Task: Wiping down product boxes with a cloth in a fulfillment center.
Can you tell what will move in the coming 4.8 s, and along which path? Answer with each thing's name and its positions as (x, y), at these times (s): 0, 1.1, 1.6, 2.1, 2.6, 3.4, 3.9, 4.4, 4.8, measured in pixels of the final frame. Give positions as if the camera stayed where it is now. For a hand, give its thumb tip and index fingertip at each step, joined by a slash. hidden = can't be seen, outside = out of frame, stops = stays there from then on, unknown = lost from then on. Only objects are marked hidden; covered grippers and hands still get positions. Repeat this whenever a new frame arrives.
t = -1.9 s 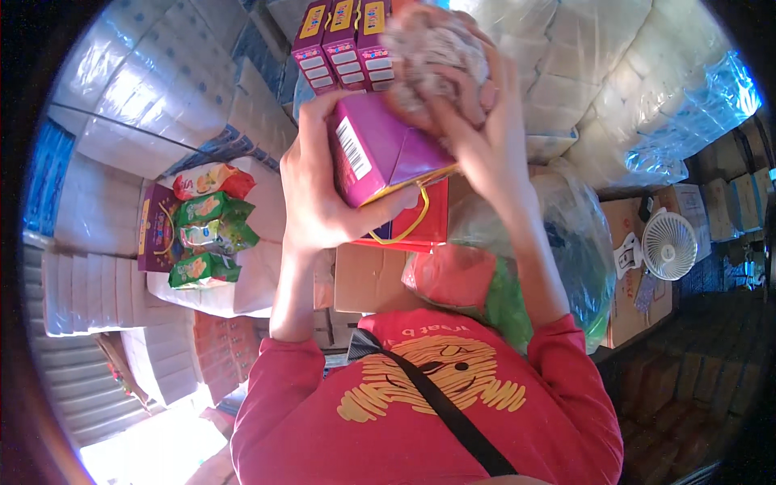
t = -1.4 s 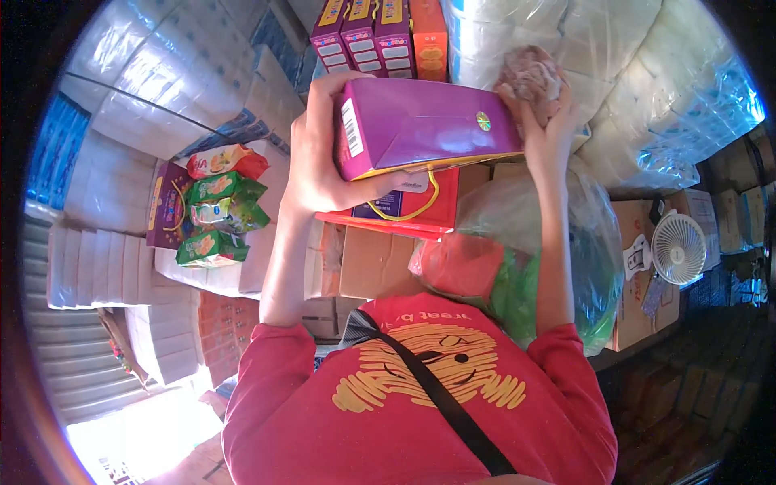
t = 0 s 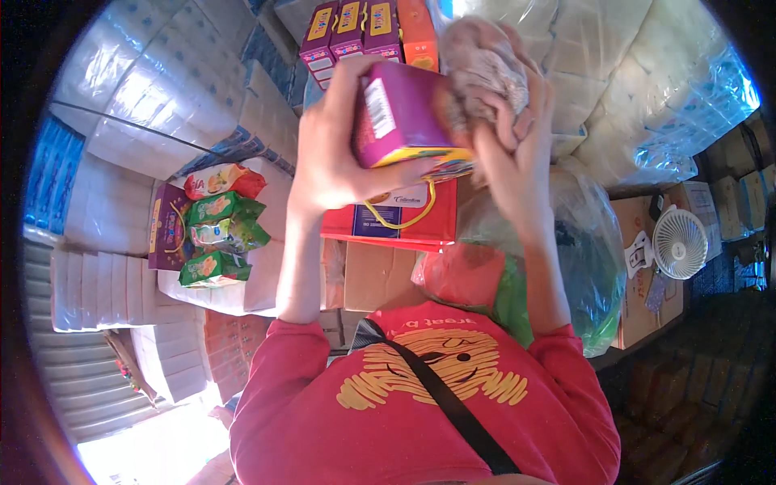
purple Topkids gift box with yellow handle: (424, 121) (412, 147) (427, 151) (397, 139) (404, 136) (450, 125) (487, 151) (445, 152) (386, 141)
pink and white cloth: (483, 87) (527, 88) (471, 79) (450, 81) (502, 76) (516, 75) (553, 110) (508, 98) (445, 90)
left hand: (423, 162)/(387, 62) (384, 193)/(333, 100) (427, 185)/(404, 84) (432, 168)/(391, 67) (360, 152)/(317, 79) (449, 161)/(407, 69) (469, 190)/(484, 94) (458, 194)/(451, 90) (391, 190)/(354, 92)
right hand: (468, 117)/(507, 58) (514, 102)/(543, 70) (467, 115)/(504, 54) (437, 119)/(479, 45) (499, 86)/(519, 75) (512, 97)/(536, 62) (543, 128)/(567, 100) (485, 137)/(499, 108) (437, 120)/(470, 64)

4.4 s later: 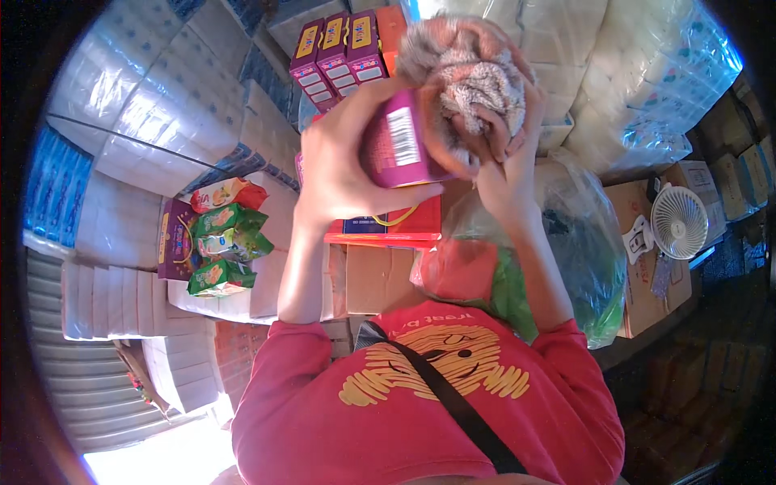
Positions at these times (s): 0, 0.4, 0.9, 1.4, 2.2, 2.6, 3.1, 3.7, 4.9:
purple Topkids gift box with yellow handle: (410, 143) (358, 141) (361, 142) (367, 154) (350, 144) (341, 163) (340, 175) (339, 170) (340, 152)
pink and white cloth: (467, 87) (408, 88) (464, 83) (468, 89) (428, 38) (366, 96) (348, 119) (320, 123) (365, 98)
left hand: (429, 182)/(407, 86) (366, 184)/(327, 100) (338, 173)/(296, 106) (338, 204)/(307, 122) (298, 163)/(282, 116) (352, 151)/(338, 100) (342, 147)/(324, 85) (324, 143)/(311, 91) (250, 166)/(270, 142)
right hand: (451, 127)/(457, 97) (405, 117)/(427, 61) (441, 99)/(472, 62) (464, 99)/(488, 59) outside (381, 115)/(380, 59) (358, 153)/(338, 109) (333, 151)/(298, 96) (360, 129)/(352, 79)

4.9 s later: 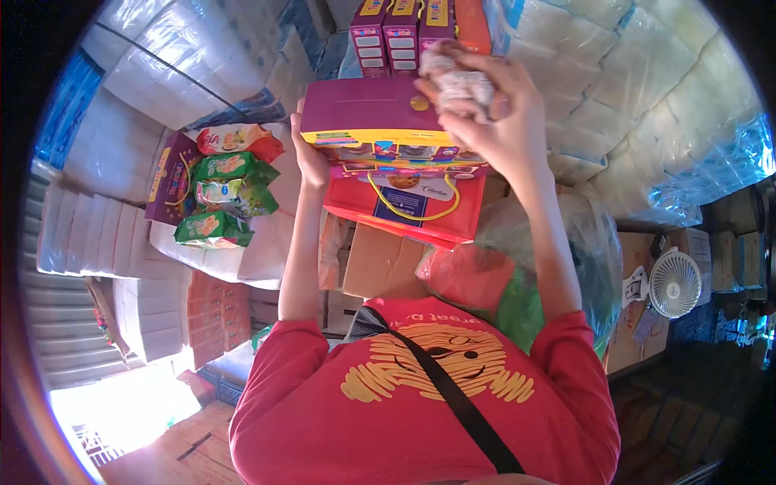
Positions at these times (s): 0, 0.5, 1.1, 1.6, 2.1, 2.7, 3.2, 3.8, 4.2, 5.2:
purple Topkids gift box with yellow handle: (390, 127) (397, 132) (471, 123) (507, 163) (500, 139) (478, 135) (516, 160) (517, 178) (464, 175) (422, 126)
pink and white cloth: (458, 85) (441, 96) (539, 106) (566, 117) (571, 142) (562, 107) (593, 139) (590, 152) (534, 189) (505, 165)
left hand: (287, 115)/(315, 95) (325, 124)/(346, 85) (409, 87)/(417, 66) (490, 131)/(480, 94) (443, 126)/(435, 88) (407, 116)/(409, 85) (476, 155)/(462, 104) (474, 175)/(459, 117) (470, 215)/(444, 140) (366, 90)/(354, 70)
right hand: (440, 114)/(453, 61) (433, 126)/(453, 68) (514, 123)/(546, 86) (529, 139)/(570, 95) (556, 155)/(581, 133) (546, 121)/(572, 97) (575, 142)/(595, 125) (567, 161)/(596, 141) (499, 211)/(558, 157) (496, 162)/(505, 147)

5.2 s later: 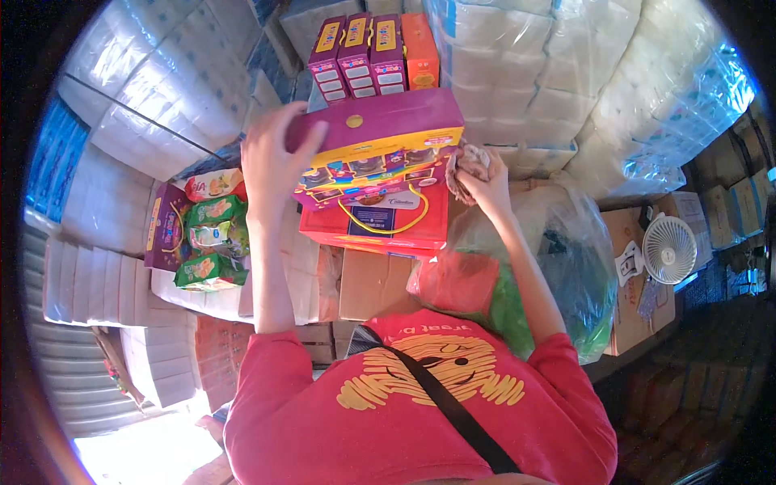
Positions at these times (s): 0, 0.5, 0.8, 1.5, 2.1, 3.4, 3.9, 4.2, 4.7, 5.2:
purple Topkids gift box with yellow handle: (376, 148) (361, 150) (353, 107) (412, 135) (429, 150) (426, 166) (437, 142) (431, 145) (497, 124) (386, 126)
pink and white cloth: (468, 170) (485, 163) (513, 107) (466, 73) (479, 80) (468, 97) (493, 80) (503, 110) (358, 102) (519, 109)
left hand: (319, 125)/(306, 108) (416, 138)/(389, 78) (335, 112)/(258, 69) (433, 155)/(367, 92) (458, 173)/(399, 102) (462, 168)/(419, 92) (448, 178)/(403, 103) (431, 189)/(400, 103) (389, 161)/(371, 75) (341, 148)/(326, 108)
right hand: (458, 168)/(465, 152) (485, 163)/(485, 151) (520, 114)/(514, 105) (450, 92)/(468, 45) (464, 104)/(484, 50) (457, 122)/(476, 55) (481, 106)/(506, 58) (494, 128)/(509, 78) (364, 144)/(362, 87) (508, 111)/(530, 91)

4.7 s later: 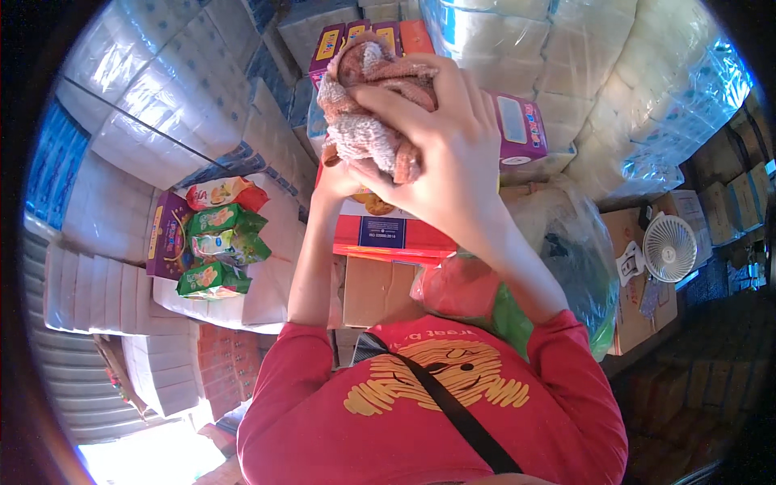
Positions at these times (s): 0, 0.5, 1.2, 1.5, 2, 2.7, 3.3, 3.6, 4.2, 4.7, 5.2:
purple Topkids gift box with yellow handle: (503, 131) (392, 133) (368, 154) (392, 159) (441, 168) (364, 148) (374, 185) (322, 194) (344, 195) (357, 190) (390, 174)
pink and white cloth: (370, 109) (523, 115) (473, 140) (497, 151) (512, 191) (335, 220) (419, 119) (361, 180) (365, 216) (408, 227) (444, 108)
left hand: (398, 167)/(379, 82) (347, 155)/(332, 115) (305, 139)/(310, 100) (351, 141)/(353, 90) (427, 121)/(439, 89) (288, 160)/(303, 135) (362, 133)/(347, 92) (326, 135)/(323, 92) (298, 160)/(288, 123) (296, 165)/(286, 113) (326, 170)/(306, 127)
right hand: (375, 151)/(374, 94) (512, 118)/(533, 98) (454, 170)/(475, 118) (478, 178)/(484, 172) (478, 211)/(481, 198) (343, 262)/(330, 207) (403, 139)/(422, 95) (361, 235)/(359, 165) (363, 241)/(360, 204) (403, 259)/(406, 221) (441, 126)/(451, 95)

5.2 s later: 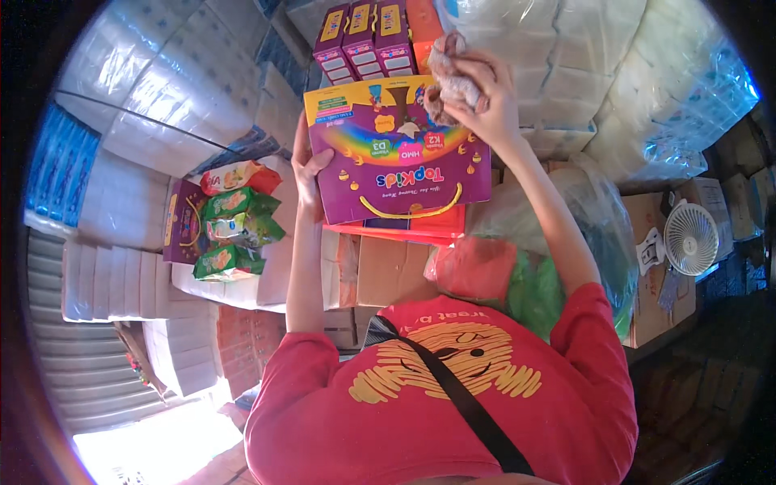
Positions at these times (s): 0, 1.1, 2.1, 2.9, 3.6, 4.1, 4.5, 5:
purple Topkids gift box with yellow handle: (398, 152) (402, 148) (400, 146) (402, 150) (410, 153) (415, 149) (411, 145) (408, 150)
pink and white cloth: (451, 82) (459, 87) (382, 160) (372, 121) (323, 124) (318, 130) (348, 150) (381, 94)
left hand: (331, 150)/(311, 108) (332, 152)/(322, 112) (334, 153)/(323, 113) (335, 156)/(325, 116) (327, 145)/(333, 121) (328, 145)/(335, 127) (329, 150)/(328, 121) (333, 145)/(326, 121)
right hand: (449, 101)/(457, 69) (461, 109)/(460, 81) (396, 186)/(382, 170) (380, 147)/(371, 128) (334, 138)/(321, 114) (334, 147)/(317, 123) (350, 174)/(334, 148) (379, 107)/(381, 77)

